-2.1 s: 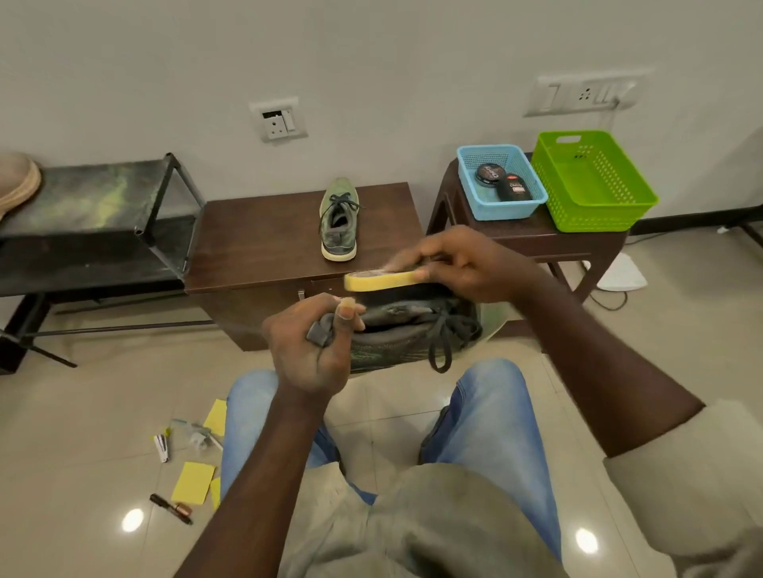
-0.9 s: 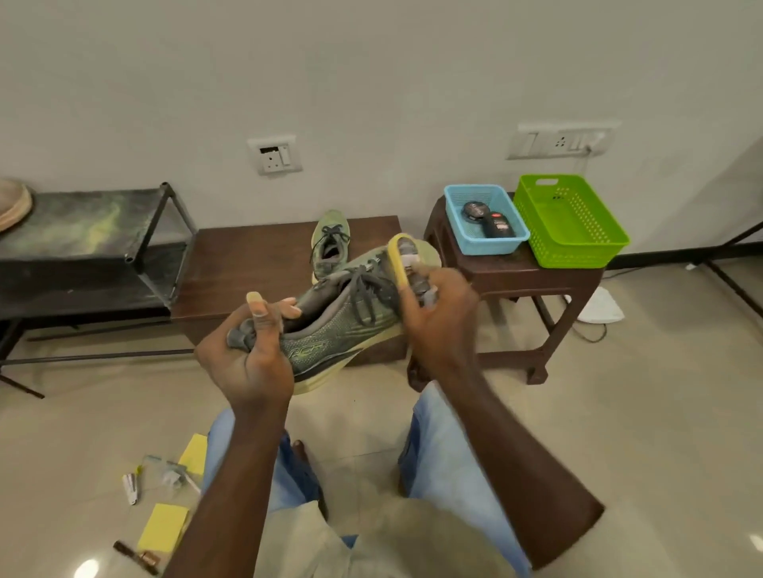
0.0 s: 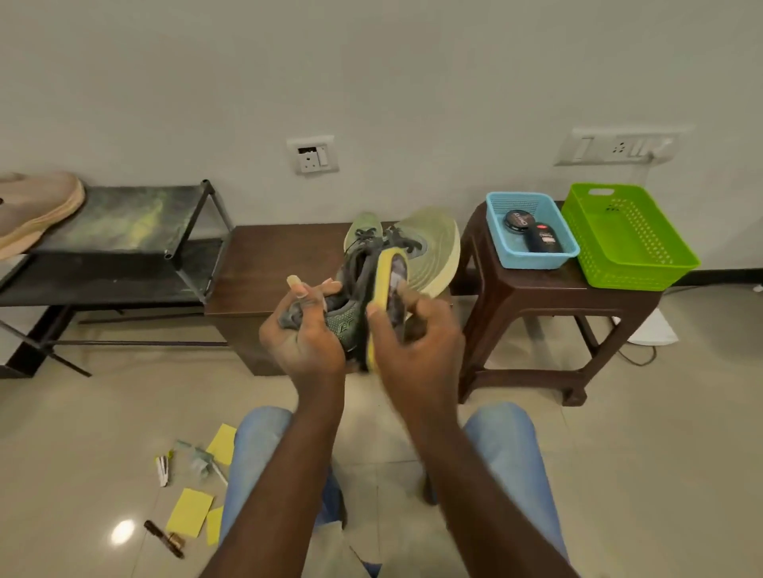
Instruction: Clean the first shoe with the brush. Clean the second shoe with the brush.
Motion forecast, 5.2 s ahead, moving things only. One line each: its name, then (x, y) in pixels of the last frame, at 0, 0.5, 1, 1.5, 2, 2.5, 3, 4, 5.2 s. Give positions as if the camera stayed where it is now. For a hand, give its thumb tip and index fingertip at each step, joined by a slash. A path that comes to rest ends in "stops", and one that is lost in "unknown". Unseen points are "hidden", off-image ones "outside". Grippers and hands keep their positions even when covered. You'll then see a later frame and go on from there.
green and grey sneaker: (370, 292) (323, 275) (346, 242) (409, 238) (407, 248) stops
green and grey sneaker: (364, 234) (364, 234) (364, 234) (364, 234) (364, 234) (363, 238) (354, 242) (376, 330) (393, 339)
yellow shoe brush with black bristles: (384, 305) (337, 282) (378, 258) (420, 267) (412, 271) (396, 273) (394, 275) (355, 301) (381, 307)
left hand: (296, 276)/(338, 292) (265, 264)/(290, 255) (301, 227)/(324, 233) (403, 232)/(401, 247) (406, 269)/(387, 267) (379, 271)/(337, 266) (359, 275)/(339, 264) (368, 341)/(356, 321) (397, 350)/(372, 335)
right hand: (371, 305)/(390, 289) (328, 282)/(341, 269) (375, 253)/(389, 241) (419, 259)/(432, 255) (411, 263)/(424, 258) (399, 269)/(408, 261) (391, 276)/(404, 260) (363, 313)/(350, 301) (397, 321)/(378, 301)

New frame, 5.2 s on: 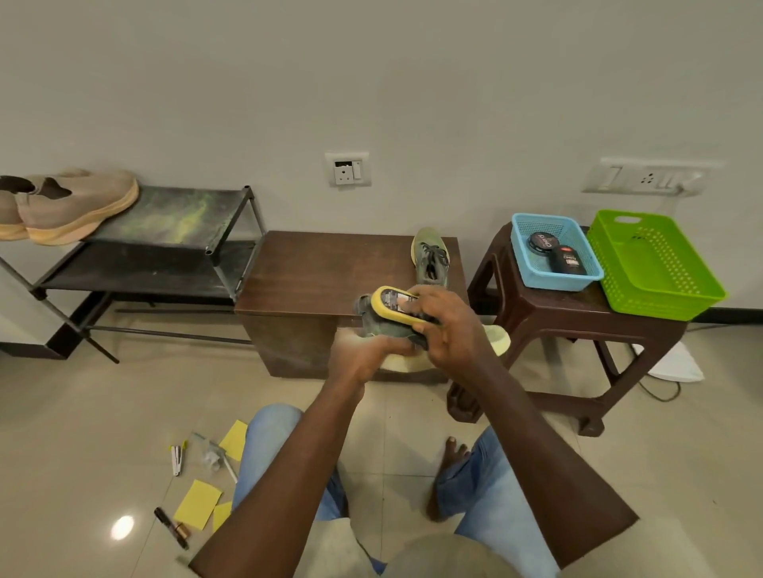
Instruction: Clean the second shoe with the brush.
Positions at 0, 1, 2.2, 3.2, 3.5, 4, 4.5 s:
green and grey sneaker: (420, 336) (421, 337) (423, 349) (424, 359) (419, 351) (410, 339) (410, 328)
yellow shoe brush with black bristles: (408, 309) (414, 330) (421, 324) (402, 322) (391, 323) (420, 320) (449, 317)
left hand: (421, 349)/(396, 336) (413, 358)/(388, 340) (418, 360)/(394, 340) (428, 362)/(407, 342) (417, 357)/(398, 336) (406, 350)/(375, 336) (395, 347)/(373, 335)
right hand: (422, 323)/(406, 303) (426, 343)/(411, 332) (437, 337)/(417, 321) (413, 333)/(400, 324) (405, 335)/(390, 324) (438, 333)/(420, 321) (463, 327)/(449, 318)

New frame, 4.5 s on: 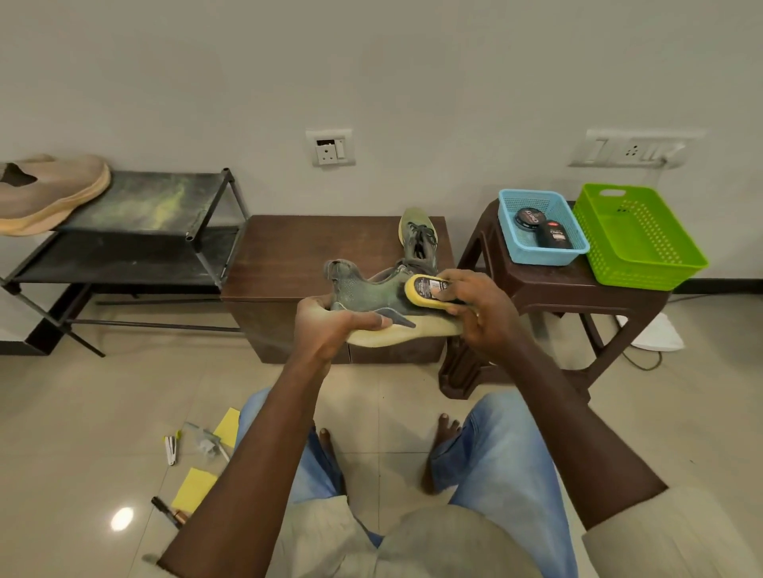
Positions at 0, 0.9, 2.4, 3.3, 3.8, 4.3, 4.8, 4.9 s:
green and grey sneaker: (399, 305) (400, 317) (404, 324) (407, 330) (405, 327) (404, 322) (406, 312) (407, 313)
yellow shoe brush with black bristles: (439, 293) (418, 303) (399, 308) (399, 314) (409, 308) (409, 288) (413, 283) (428, 272)
left hand: (385, 325)/(363, 314) (391, 332)/(367, 315) (393, 343)/(376, 321) (393, 347)/(377, 322) (407, 347)/(385, 322) (412, 342)/(389, 320) (414, 339)/(389, 303) (415, 341)/(385, 299)
right hand: (452, 302)/(438, 294) (430, 314)/(416, 308) (411, 315)/(398, 304) (413, 324)/(397, 311) (403, 311)/(405, 277) (392, 326)/(406, 258) (394, 313)/(410, 256) (415, 285)/(429, 254)

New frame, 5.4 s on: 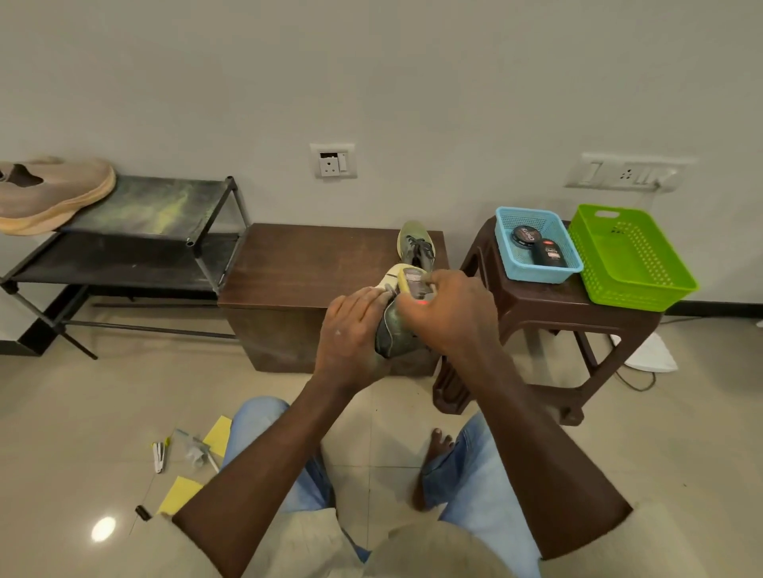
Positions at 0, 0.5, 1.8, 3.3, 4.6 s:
green and grey sneaker: (399, 322) (387, 311) (413, 334) (409, 346) (390, 348)
yellow shoe brush with black bristles: (417, 290) (399, 288) (435, 300) (421, 301) (411, 332)
left hand: (401, 355)/(382, 297) (396, 335)/(377, 297) (398, 374)/(396, 319) (400, 376)/(395, 328) (409, 357)/(397, 333)
right hand: (397, 287)/(416, 278) (376, 289)/(400, 289) (416, 293)/(440, 300) (403, 298)/(424, 309) (392, 342)/(417, 311)

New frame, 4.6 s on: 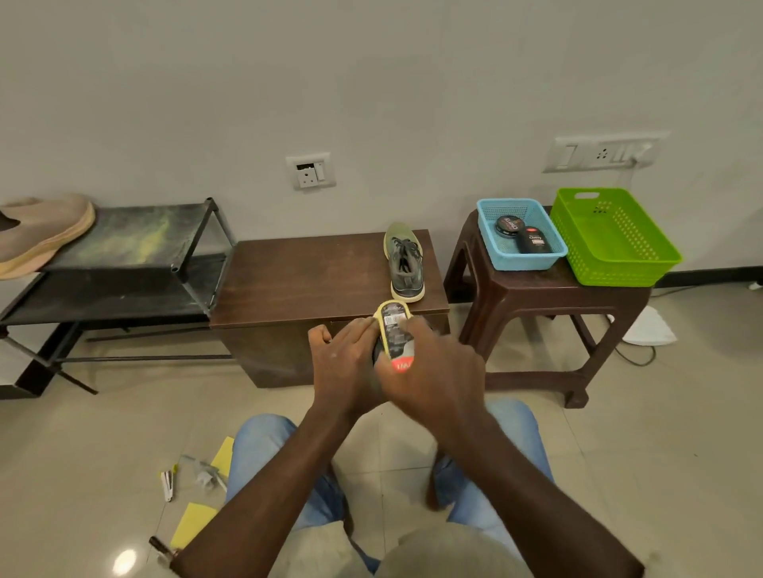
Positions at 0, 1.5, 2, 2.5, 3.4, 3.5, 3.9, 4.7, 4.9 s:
green and grey sneaker: (380, 353) (397, 396) (355, 339) (371, 318) (378, 316) (377, 320) (380, 317) (381, 336) (377, 337)
yellow shoe brush with black bristles: (397, 335) (375, 322) (440, 297) (403, 314) (392, 328) (397, 329) (392, 344) (412, 330) (402, 355)
left hand: (399, 360)/(386, 337) (411, 382)/(386, 361) (331, 346)/(323, 335) (345, 332)/(337, 323) (351, 325)/(350, 324) (352, 325)/(352, 324) (361, 327)/(358, 327) (360, 333)/(358, 332) (354, 337)/(353, 334)
right hand: (377, 347)/(401, 313) (385, 324)/(376, 333) (431, 304)/(442, 304) (376, 324)/(414, 284) (370, 334)/(402, 301) (375, 338)/(403, 306) (371, 350)/(402, 324) (400, 336)/(417, 315) (386, 365)/(402, 339)

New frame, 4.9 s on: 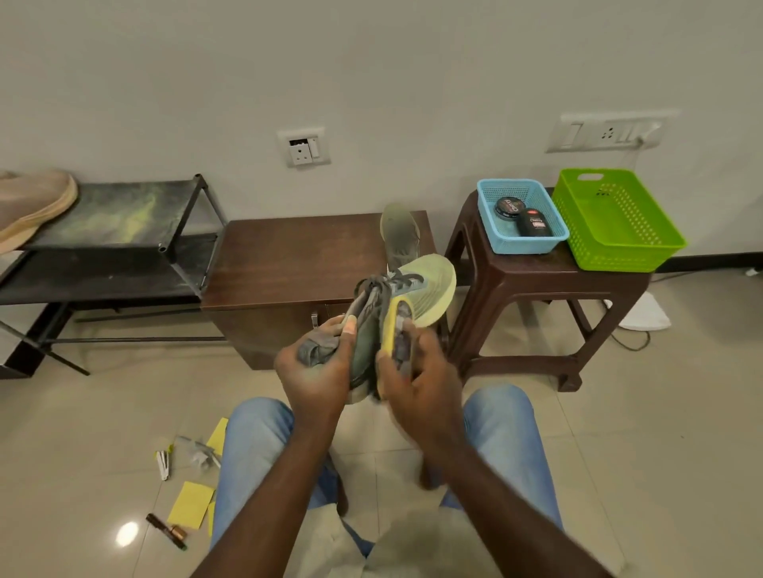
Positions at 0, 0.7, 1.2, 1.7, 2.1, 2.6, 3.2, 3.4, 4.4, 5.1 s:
green and grey sneaker: (372, 323) (389, 327) (396, 324) (394, 316) (389, 301) (385, 302) (384, 290) (385, 290) (382, 300) (389, 302)
yellow shoe brush with black bristles: (397, 342) (464, 299) (457, 313) (454, 307) (444, 298) (457, 275) (469, 236) (478, 217) (439, 228) (444, 241)
left hand: (348, 323)/(347, 320) (363, 341)/(359, 334) (368, 344)/(363, 336) (372, 337)/(369, 329) (369, 325)/(362, 319) (364, 331)/(362, 327) (369, 334)/(361, 330) (371, 334)/(366, 334) (366, 332)/(363, 325) (365, 335)/(363, 332)
right hand: (380, 352)/(397, 325) (450, 300)/(468, 286) (442, 314)/(462, 302) (440, 306)/(461, 295) (430, 295)/(452, 283) (451, 278)/(461, 256) (480, 253)/(477, 221) (497, 231)/(482, 204) (464, 231)/(435, 213) (469, 236)/(442, 227)

